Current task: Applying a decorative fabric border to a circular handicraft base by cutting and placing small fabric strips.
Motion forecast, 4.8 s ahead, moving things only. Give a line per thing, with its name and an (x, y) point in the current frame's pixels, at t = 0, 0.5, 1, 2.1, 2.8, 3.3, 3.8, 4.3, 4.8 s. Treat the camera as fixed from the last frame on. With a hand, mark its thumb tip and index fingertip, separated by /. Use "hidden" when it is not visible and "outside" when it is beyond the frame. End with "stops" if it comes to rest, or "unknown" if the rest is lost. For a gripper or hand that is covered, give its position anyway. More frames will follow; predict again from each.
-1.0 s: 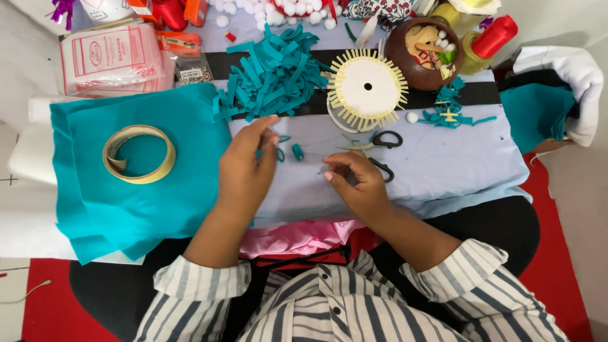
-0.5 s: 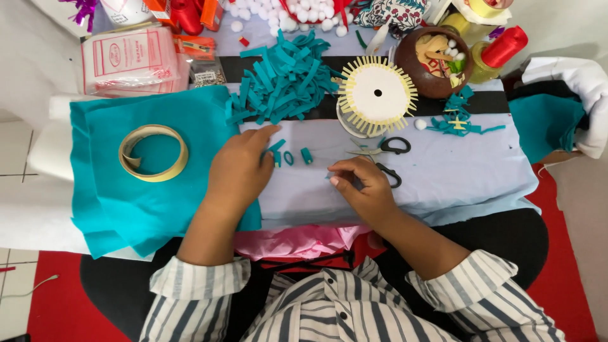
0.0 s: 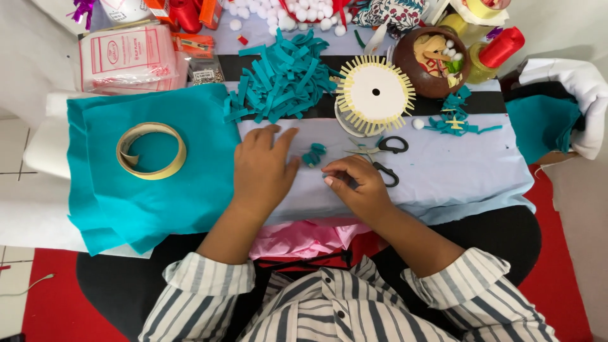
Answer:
small teal fabric strip: (310, 159) (313, 154) (332, 171) (334, 170) (333, 171) (332, 176) (337, 177) stops
left hand: (291, 158)/(294, 129) (303, 159)/(304, 128) (325, 175)/(329, 149) (326, 176)/(331, 157) (327, 172)/(330, 151) (328, 176)/(331, 150) (333, 176)/(335, 152) (331, 180)/(337, 157) (331, 182)/(341, 158)
right hand: (324, 176)/(324, 170) (330, 168)/(327, 160) (339, 163)/(337, 164) (334, 171)/(340, 148) (337, 166)/(342, 145) (335, 171)/(340, 149) (340, 173)/(346, 152) (468, 81)/(476, 71) (420, 94)/(415, 95)

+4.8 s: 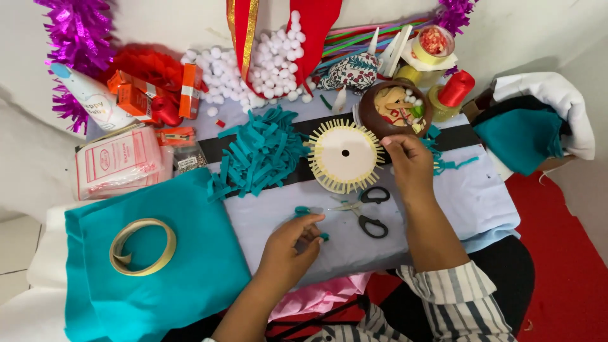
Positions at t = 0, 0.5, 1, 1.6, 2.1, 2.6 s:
right hand: (390, 143)/(386, 143) (382, 145)/(382, 144) (370, 145)/(374, 150) (362, 150)/(368, 155) (363, 149)/(368, 152) (359, 159)/(368, 150)

